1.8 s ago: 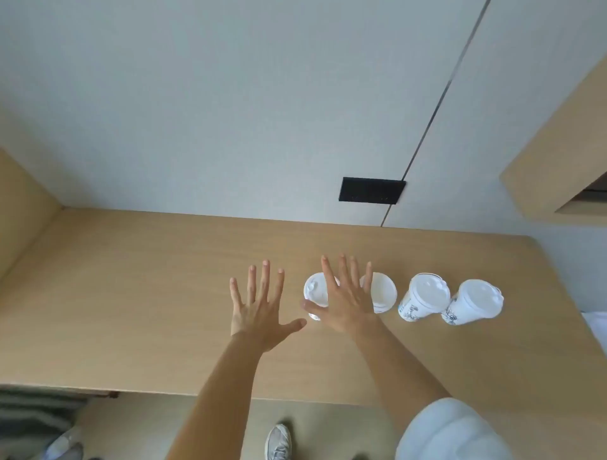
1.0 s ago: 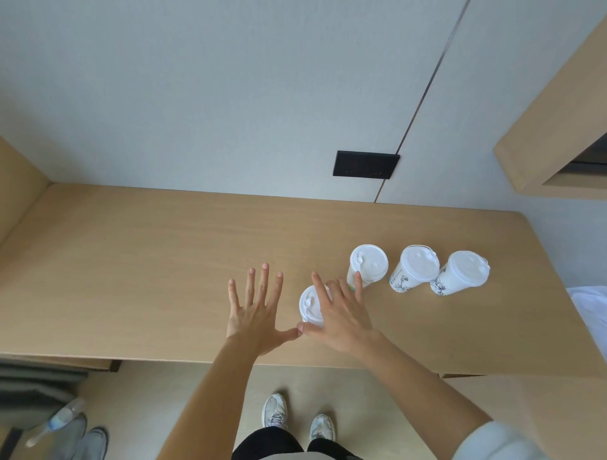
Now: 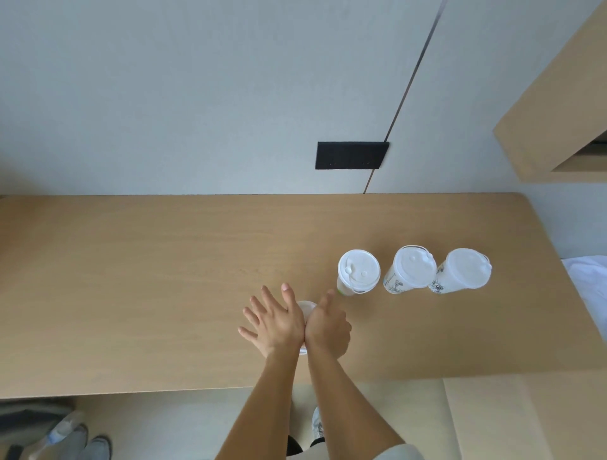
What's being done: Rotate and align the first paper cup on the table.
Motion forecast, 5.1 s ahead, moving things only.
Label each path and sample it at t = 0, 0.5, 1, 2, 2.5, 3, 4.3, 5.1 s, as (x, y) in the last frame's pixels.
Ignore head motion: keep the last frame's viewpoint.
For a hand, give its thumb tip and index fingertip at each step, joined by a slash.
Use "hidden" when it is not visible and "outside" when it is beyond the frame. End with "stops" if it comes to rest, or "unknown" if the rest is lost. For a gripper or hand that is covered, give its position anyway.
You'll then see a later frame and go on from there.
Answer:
white lidded paper cup: (305, 326) (305, 328) (295, 337) (289, 344) (290, 338) (289, 336) (278, 333) (292, 363)
left hand: (285, 287)/(263, 288) (294, 285)/(278, 274) (290, 275)/(279, 255) (297, 291)/(284, 265) (262, 308)/(241, 307) (279, 293)/(263, 274) (269, 355)/(252, 318) (245, 369)/(245, 332)
right hand: (334, 293)/(327, 313) (342, 306)/(331, 316) (323, 304)/(323, 309) (320, 308)/(321, 304) (299, 288)/(307, 291) (308, 297)/(315, 302) (270, 320)/(285, 298) (326, 335)/(317, 302)

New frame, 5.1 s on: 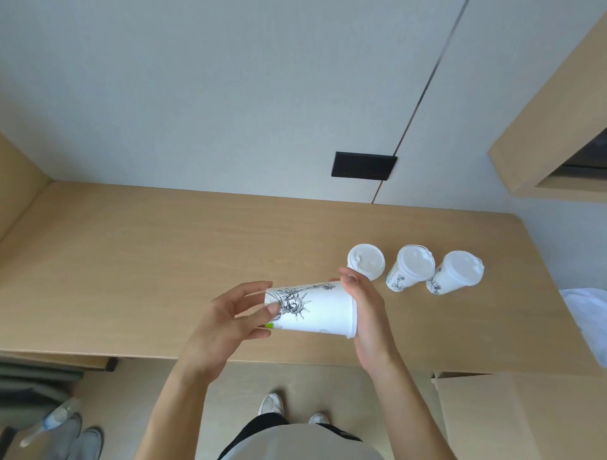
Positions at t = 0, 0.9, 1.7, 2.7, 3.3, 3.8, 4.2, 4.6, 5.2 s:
white lidded paper cup: (312, 309) (312, 315) (316, 309) (318, 308) (319, 308) (316, 296) (314, 286) (312, 277) (272, 248)
left hand: (277, 304)/(273, 285) (270, 312)/(270, 297) (274, 308)/(271, 288) (282, 303)/(277, 285) (288, 298)/(289, 276) (375, 355)/(355, 293) (342, 325)/(308, 266) (316, 326)/(295, 272) (275, 302)/(254, 261)
right hand: (343, 280)/(334, 266) (346, 292)/(333, 275) (351, 288)/(339, 271) (357, 284)/(342, 269) (351, 287)/(337, 281) unknown

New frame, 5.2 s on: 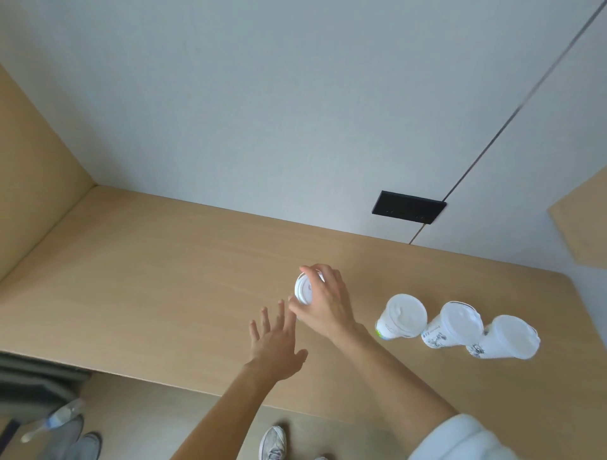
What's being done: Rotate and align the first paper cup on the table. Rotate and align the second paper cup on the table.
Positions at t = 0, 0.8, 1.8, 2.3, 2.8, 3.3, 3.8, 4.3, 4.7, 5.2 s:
white lidded paper cup: (309, 289) (295, 290) (298, 298) stops
white lidded paper cup: (401, 317) (401, 317) (397, 311) (383, 359) (378, 384) (377, 387) (381, 390) (382, 386) (377, 385) (367, 380)
left hand: (305, 348)/(288, 298) (284, 332)/(270, 286) (384, 356)/(369, 306) (366, 409)/(358, 351) (350, 415)/(339, 364) (363, 343)/(342, 344) (370, 341)/(350, 333) (390, 335)/(369, 324) (362, 345)/(347, 336) (386, 329)/(363, 319)
right hand: (292, 299)/(301, 271) (272, 294)/(292, 267) (381, 310)/(391, 286) (367, 358)/(375, 325) (358, 384)/(377, 343) (402, 341)/(389, 354) (402, 344)/(397, 352) (419, 352)/(418, 359) (383, 335)/(387, 333) (400, 357)/(391, 359)

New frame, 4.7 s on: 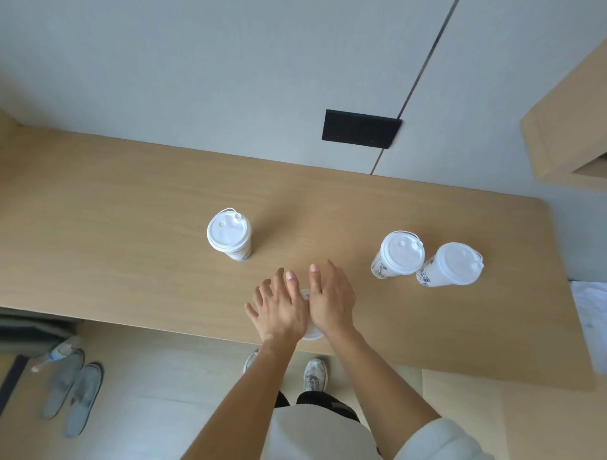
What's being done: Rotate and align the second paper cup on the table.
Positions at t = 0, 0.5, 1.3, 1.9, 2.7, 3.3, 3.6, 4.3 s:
white lidded paper cup: (308, 315) (298, 311) (301, 308) (298, 307) (290, 303) (309, 309) (303, 302) (295, 298)
left hand: (289, 277)/(283, 270) (313, 260)/(299, 253) (280, 273)/(282, 268) (290, 274)/(288, 254) (297, 333)/(277, 281) (269, 287)/(281, 302) (262, 282)/(269, 274) (249, 282)/(258, 266)
right hand: (316, 267)/(326, 265) (332, 288)/(328, 290) (318, 255)/(313, 276) (320, 268)/(347, 268) (263, 301)/(288, 268) (330, 279)/(319, 278) (328, 273)/(320, 268) (325, 272)/(324, 244)

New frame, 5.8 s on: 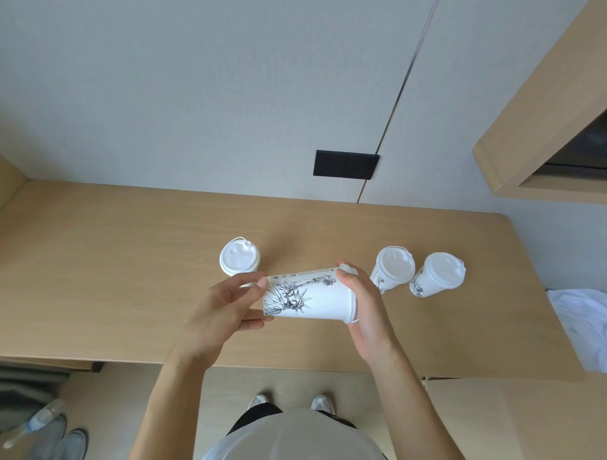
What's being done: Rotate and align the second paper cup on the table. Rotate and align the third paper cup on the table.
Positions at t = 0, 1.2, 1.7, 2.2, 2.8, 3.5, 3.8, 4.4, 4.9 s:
white lidded paper cup: (310, 295) (322, 297) (330, 291) (337, 287) (305, 258) (301, 262) stops
left hand: (271, 284)/(271, 274) (288, 285)/(284, 264) (392, 325)/(373, 268) (343, 321)/(316, 264) (312, 302)/(284, 261) (302, 304)/(282, 264) (300, 311)/(279, 273) (371, 315)/(352, 277) (378, 300)/(360, 269)
right hand: (335, 274)/(330, 260) (350, 276)/(339, 267) unknown

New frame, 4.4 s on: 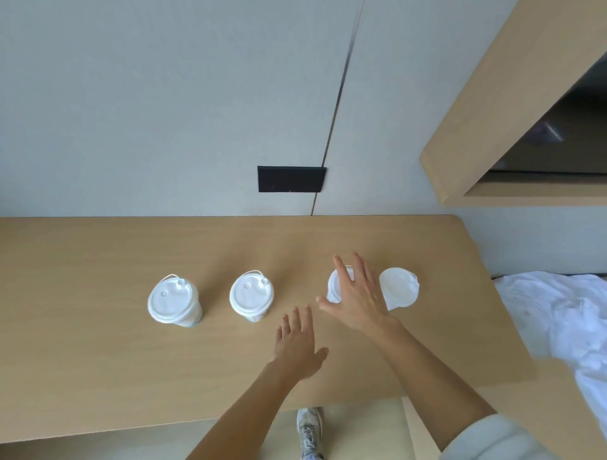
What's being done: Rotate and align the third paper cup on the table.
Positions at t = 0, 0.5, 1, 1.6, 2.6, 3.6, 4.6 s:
white lidded paper cup: (343, 287) (338, 288) (325, 349) (334, 362) (337, 362) (329, 359) (328, 352)
left hand: (325, 346)/(304, 304) (332, 326)/(312, 292) (324, 395)/(300, 351) (303, 354)/(302, 353) (326, 315)/(318, 306) (305, 334)/(293, 319) (308, 316)/(287, 305)
right hand: (316, 297)/(336, 256) (324, 296)/(330, 277) (309, 360)/(318, 333) (340, 321)/(346, 323) (359, 336)/(355, 333) (337, 311)/(336, 321) (328, 303)/(331, 307)

